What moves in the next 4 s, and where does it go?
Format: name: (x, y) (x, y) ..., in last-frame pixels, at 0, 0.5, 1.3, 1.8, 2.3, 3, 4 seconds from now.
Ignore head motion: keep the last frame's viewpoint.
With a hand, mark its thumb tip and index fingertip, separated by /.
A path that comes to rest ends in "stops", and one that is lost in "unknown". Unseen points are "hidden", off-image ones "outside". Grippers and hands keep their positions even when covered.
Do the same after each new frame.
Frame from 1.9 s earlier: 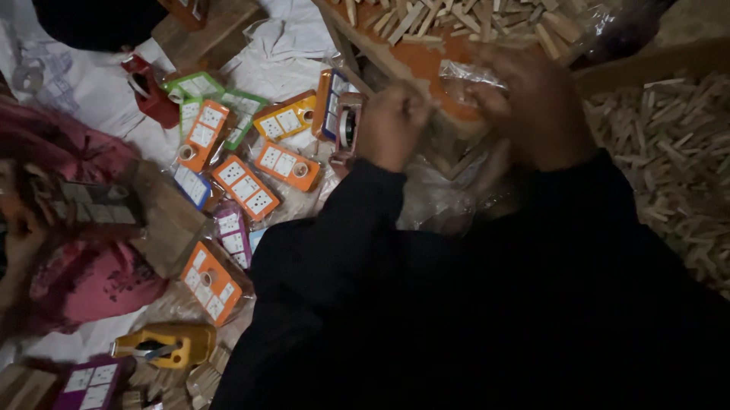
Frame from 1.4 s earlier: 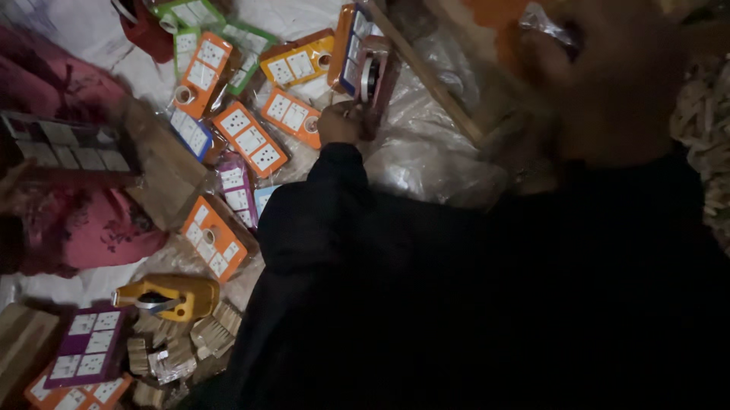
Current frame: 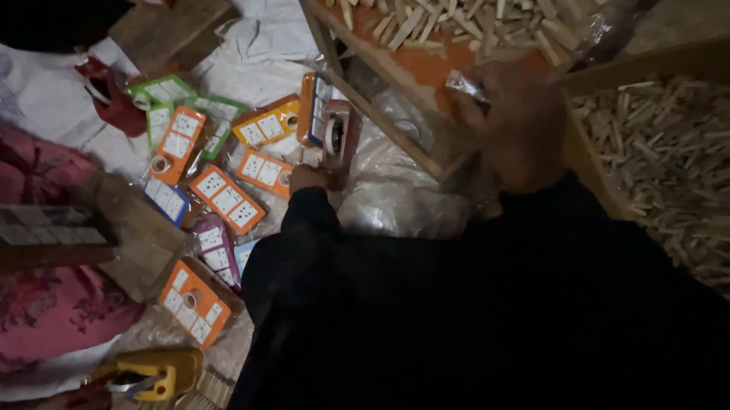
taped bundle of wooden pegs: (469, 88) (460, 94) (467, 85) (477, 77) (486, 92) (494, 97) (518, 90)
left hand: (334, 151)/(322, 162) (433, 81)/(425, 103) (443, 90)/(436, 85) (455, 78)/(436, 93) (465, 101)/(463, 63) (467, 101)/(475, 65) (492, 114)/(515, 67)
right hand: (449, 92)/(472, 87) (450, 105)/(480, 104) (465, 95)/(473, 81) (471, 83)/(476, 72) (507, 100)/(509, 77) (516, 100)/(514, 76) (518, 100)/(525, 67)

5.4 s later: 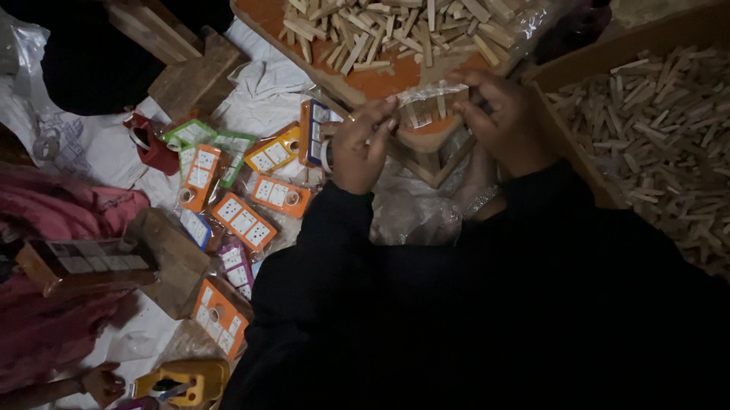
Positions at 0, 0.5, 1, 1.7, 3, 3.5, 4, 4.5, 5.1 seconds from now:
taped bundle of wooden pegs: (430, 102) (433, 96) (437, 100) (441, 106) (437, 107) (438, 109) (435, 105) (441, 83) (420, 102)
left hand: (391, 121)/(394, 98) (307, 154)/(302, 150) (330, 152)/(324, 160) (322, 159)/(324, 161) (352, 161)/(358, 167) (411, 116)/(402, 139) (413, 125)/(412, 126) (427, 89)/(414, 96) (378, 97)/(375, 110)
right hand: (457, 106)/(452, 79) (456, 102)/(451, 86) (459, 92)/(432, 85) (473, 110)/(465, 90) (435, 131)/(426, 118) (431, 130)/(425, 96) (438, 117)/(430, 95) (439, 88)/(434, 63) (444, 112)/(440, 95)

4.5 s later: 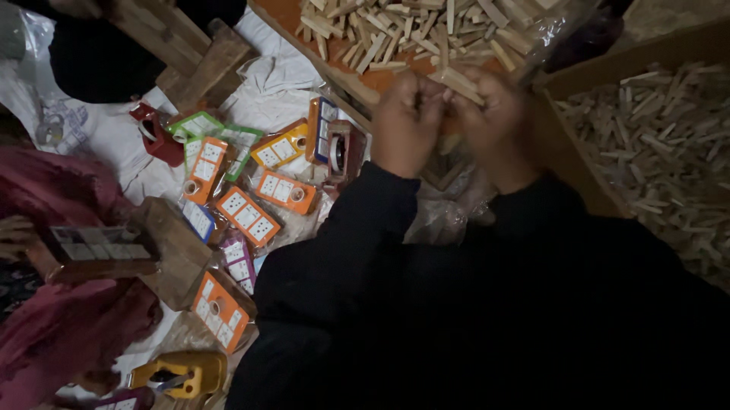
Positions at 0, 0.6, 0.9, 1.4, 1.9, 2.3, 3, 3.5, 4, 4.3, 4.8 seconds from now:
taped bundle of wooden pegs: (459, 85) (436, 104) (434, 115) (437, 105) (435, 107) (432, 108) (431, 118) (439, 109) (427, 120) (432, 116) (435, 106)
left hand: (445, 91)/(431, 98) (395, 97)/(390, 110) (409, 115)/(404, 108) (417, 123)/(412, 105) (420, 125)/(408, 97) (421, 117)/(416, 98) (417, 139)/(415, 101) (318, 149)/(316, 142) (338, 154)/(330, 165) (341, 157)/(335, 161) (332, 176)/(329, 184)
right hand: (456, 90)/(452, 65) (461, 114)/(457, 97) (469, 121)/(459, 83) (455, 114)/(458, 93) (449, 117)/(455, 106) (449, 118)/(455, 100) (430, 139)/(435, 121) (435, 141)/(430, 131) (431, 146)/(424, 143) (436, 141)/(432, 137) (423, 146)/(424, 135)

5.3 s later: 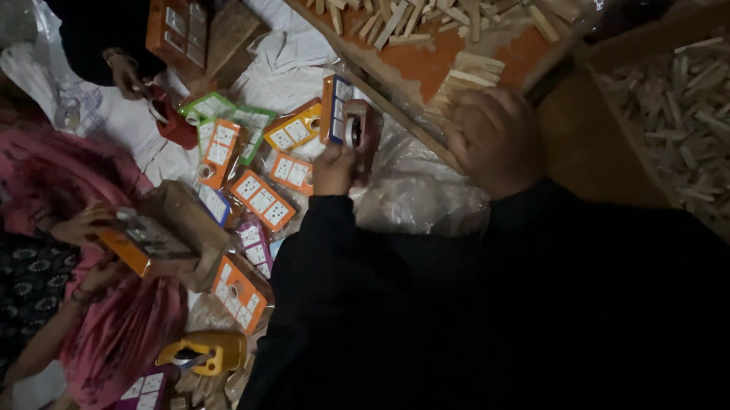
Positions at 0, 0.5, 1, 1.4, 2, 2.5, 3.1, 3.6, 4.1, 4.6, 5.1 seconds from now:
taped bundle of wooden pegs: (468, 82) (471, 85) (470, 84) (472, 84) (448, 115) (463, 84) (466, 88) (466, 85) (410, 201) (313, 319) outside
left hand: (357, 138)/(364, 146) (437, 97)/(424, 119) (434, 123)/(427, 121) (440, 115)/(427, 121) (412, 95)/(412, 72) (443, 97)/(436, 70) (453, 110)/(443, 62) (441, 95)/(438, 74) (410, 229)/(395, 188) (310, 321)/(304, 303) unknown
right hand: (445, 122)/(454, 119) (448, 117)/(459, 111) (467, 119)/(454, 94) (475, 109)/(460, 92) (463, 133)/(459, 125) (482, 96)/(484, 66) (489, 102)/(494, 71) (489, 98)/(500, 79) (427, 200)/(416, 188) (433, 239)/(415, 206) unknown

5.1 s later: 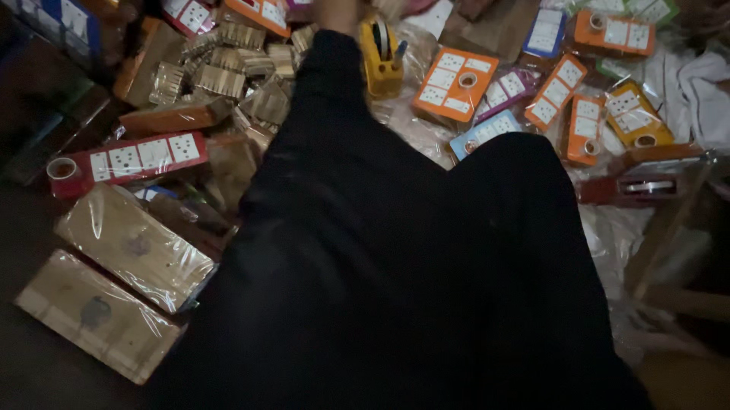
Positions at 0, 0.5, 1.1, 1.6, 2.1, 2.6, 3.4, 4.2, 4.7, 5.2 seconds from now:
taped bundle of wooden pegs: (443, 121) outside (544, 288) (572, 307) (559, 307) (569, 313) (602, 322) (601, 314) (608, 316) (596, 309)

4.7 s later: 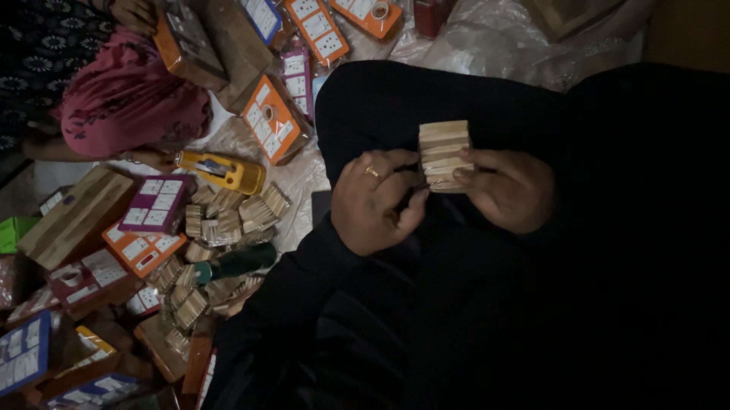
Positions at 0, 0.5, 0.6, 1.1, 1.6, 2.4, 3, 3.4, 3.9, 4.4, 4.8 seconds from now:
taped bundle of wooden pegs: (446, 156) (438, 161) (435, 162) (428, 176) (407, 196) (391, 205) (408, 213) (415, 212) (465, 193) (453, 192) (459, 168)
left hand: (425, 190)/(417, 178) (418, 186)/(413, 186) (415, 188)/(413, 190) (404, 193)/(403, 195) (384, 197)/(382, 200) (358, 223)/(358, 217) (374, 228)/(369, 225) (382, 222)/(377, 218) (434, 195)/(430, 192) (426, 216)/(432, 189) (435, 199)/(432, 180)
right hand: (455, 183)/(460, 174) (453, 187)/(454, 176) (451, 186)/(453, 176) (445, 188)/(441, 178) (421, 200)/(412, 193) (418, 202)/(407, 198) (415, 216)/(411, 196) (424, 216)/(421, 196) (463, 200)/(460, 183) (469, 200)/(466, 180) (478, 168)/(491, 132)

